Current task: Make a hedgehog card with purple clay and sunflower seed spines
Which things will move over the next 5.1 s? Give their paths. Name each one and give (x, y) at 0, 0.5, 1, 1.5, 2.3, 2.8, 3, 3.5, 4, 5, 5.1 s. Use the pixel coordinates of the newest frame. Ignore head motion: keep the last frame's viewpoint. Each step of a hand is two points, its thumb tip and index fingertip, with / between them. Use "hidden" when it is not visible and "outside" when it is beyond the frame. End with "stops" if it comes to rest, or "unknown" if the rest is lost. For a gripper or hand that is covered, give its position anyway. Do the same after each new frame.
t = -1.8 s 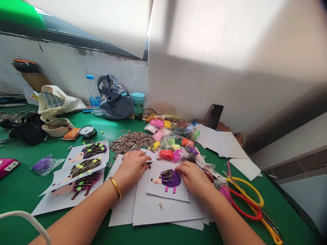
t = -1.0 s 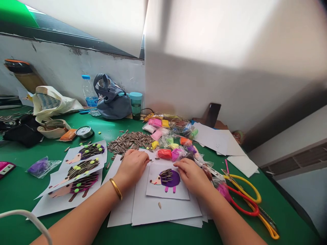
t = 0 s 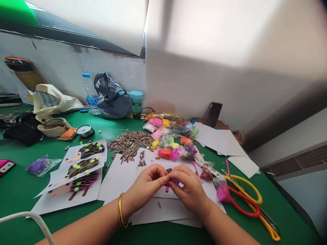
purple hedgehog card: (168, 186) (168, 186) (168, 186) (168, 186) (168, 186) (168, 186) (168, 186) (169, 185) (168, 197) stops
striped sunflower seed: (169, 171) (174, 180) (170, 182) (169, 182) (169, 181) hidden hidden hidden hidden hidden hidden
striped sunflower seed: hidden hidden hidden hidden hidden hidden hidden hidden (139, 157) (168, 173) (168, 173)
left hand: (169, 176)/(165, 181) (156, 194)/(162, 164) (156, 192)/(162, 164) (156, 194)/(162, 164) (156, 194)/(162, 164) (143, 157)/(144, 157) (145, 166)/(147, 160) (140, 156)/(143, 153) (139, 157)/(138, 159) (168, 178)/(165, 187) (167, 179)/(164, 188)
right hand: (169, 181)/(166, 179) (179, 178)/(176, 181) (175, 181)/(174, 185) (174, 181)/(174, 184) (172, 180)/(173, 184) (182, 167)/(175, 164) (182, 168)/(174, 165) (183, 170)/(173, 169) (184, 171)/(174, 169) (171, 181)/(167, 181) (171, 181)/(167, 183)

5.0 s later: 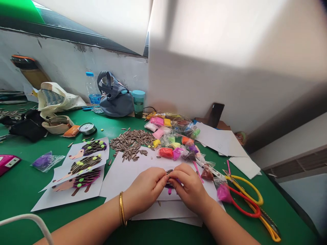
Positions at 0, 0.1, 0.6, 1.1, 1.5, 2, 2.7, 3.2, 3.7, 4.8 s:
striped sunflower seed: (169, 171) (169, 171) (168, 173) (168, 172) (166, 174) (169, 173) (167, 172) (166, 174) (166, 172) (184, 164)
left hand: (169, 177)/(166, 185) (168, 177)/(164, 186) (162, 183)/(163, 187) (162, 182)/(163, 187) (164, 178)/(164, 185) (163, 181)/(161, 187) (163, 181)/(161, 188) (163, 179)/(160, 187) (170, 174)/(164, 183) (156, 166)/(157, 160)
right hand: (172, 179)/(168, 179) (172, 179)/(168, 182) (170, 181)/(170, 186) (169, 178)/(170, 186) (169, 178)/(170, 183) (169, 180)/(171, 188) (171, 179)/(169, 183) (169, 178)/(168, 183) (170, 175)/(169, 180) (184, 164)/(182, 161)

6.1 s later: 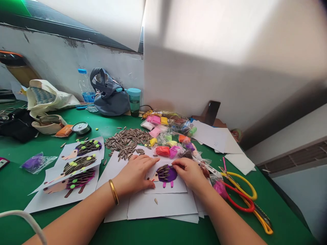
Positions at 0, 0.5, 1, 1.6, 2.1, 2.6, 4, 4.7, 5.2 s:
striped sunflower seed: hidden hidden hidden hidden hidden (137, 154) (154, 158) (167, 169) (170, 170)
left hand: (154, 186)/(160, 161) (154, 186)/(160, 161) (155, 185)/(160, 161) (155, 185)/(160, 161) (151, 166)/(155, 155) (136, 155)/(137, 154) (155, 160)/(153, 160) (163, 170)/(161, 172) (156, 184)/(159, 161)
right hand: (176, 166)/(171, 164) (174, 166)/(169, 166) (172, 167)/(168, 168) (173, 166)/(170, 168) (175, 164)/(171, 163) (176, 162)/(172, 164) (172, 166)/(167, 164) (173, 168)/(170, 168) (174, 170)/(172, 171)

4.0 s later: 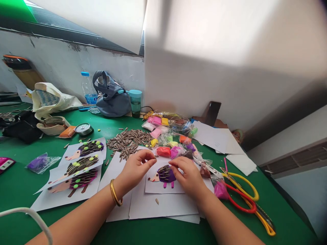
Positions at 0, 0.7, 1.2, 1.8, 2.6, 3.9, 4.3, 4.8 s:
striped sunflower seed: (155, 158) (168, 169) (171, 171) (170, 171) (171, 170) hidden hidden hidden
left hand: (156, 160)/(154, 160) (164, 170)/(162, 172) (157, 184)/(160, 161) (157, 184)/(161, 161) (156, 185)/(160, 161) (160, 204)/(159, 201) (145, 159)/(146, 160) (141, 153)/(139, 155)
right hand: (173, 167)/(168, 164) (174, 168)/(171, 168) (174, 170)/(172, 172) (173, 171)/(172, 173) (175, 172)/(173, 172) (179, 165)/(175, 164) (178, 167)/(174, 165) (178, 167)/(173, 166)

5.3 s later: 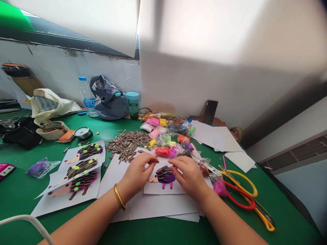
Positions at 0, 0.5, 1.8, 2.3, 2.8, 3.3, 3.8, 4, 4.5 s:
striped sunflower seed: (156, 160) (164, 168) (166, 173) (166, 173) (165, 173) hidden hidden hidden hidden
left hand: (154, 162)/(157, 162) (164, 173)/(160, 181) (164, 175)/(161, 183) (163, 179)/(163, 184) (163, 176)/(163, 181) (148, 158)/(147, 161) (149, 158)/(151, 157) (151, 159)/(150, 160) (152, 155)/(153, 158)
right hand: (172, 167)/(168, 163) (167, 175)/(164, 178) (169, 175)/(170, 182) (169, 177)/(172, 184) (168, 176)/(169, 184) (179, 162)/(183, 167) (185, 160)/(181, 160) (185, 161)/(181, 162) (178, 163)/(176, 162)

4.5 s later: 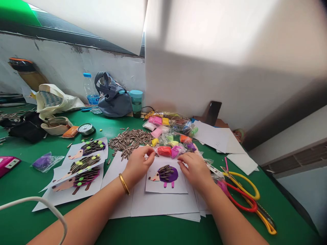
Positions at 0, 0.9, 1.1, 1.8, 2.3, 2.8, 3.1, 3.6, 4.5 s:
striped sunflower seed: (154, 152) (174, 169) (175, 172) (171, 174) (170, 174) hidden hidden hidden hidden
striped sunflower seed: hidden hidden hidden hidden hidden hidden hidden (152, 157) (159, 154)
left hand: (155, 153)/(155, 156) (160, 193)/(166, 165) (159, 192)/(165, 161) (159, 190)/(165, 159) (159, 190)/(165, 159) (159, 191)/(165, 159) (159, 191)/(165, 160) (151, 160)/(155, 158) (158, 154)/(159, 157)
right hand: (180, 162)/(178, 161) (178, 169)/(175, 169) (181, 171)/(177, 173) (175, 174)/(172, 176) (174, 174)/(171, 177) (183, 162)/(181, 164) (187, 160)/(183, 161) (182, 163)/(178, 164) (178, 163)/(173, 160)

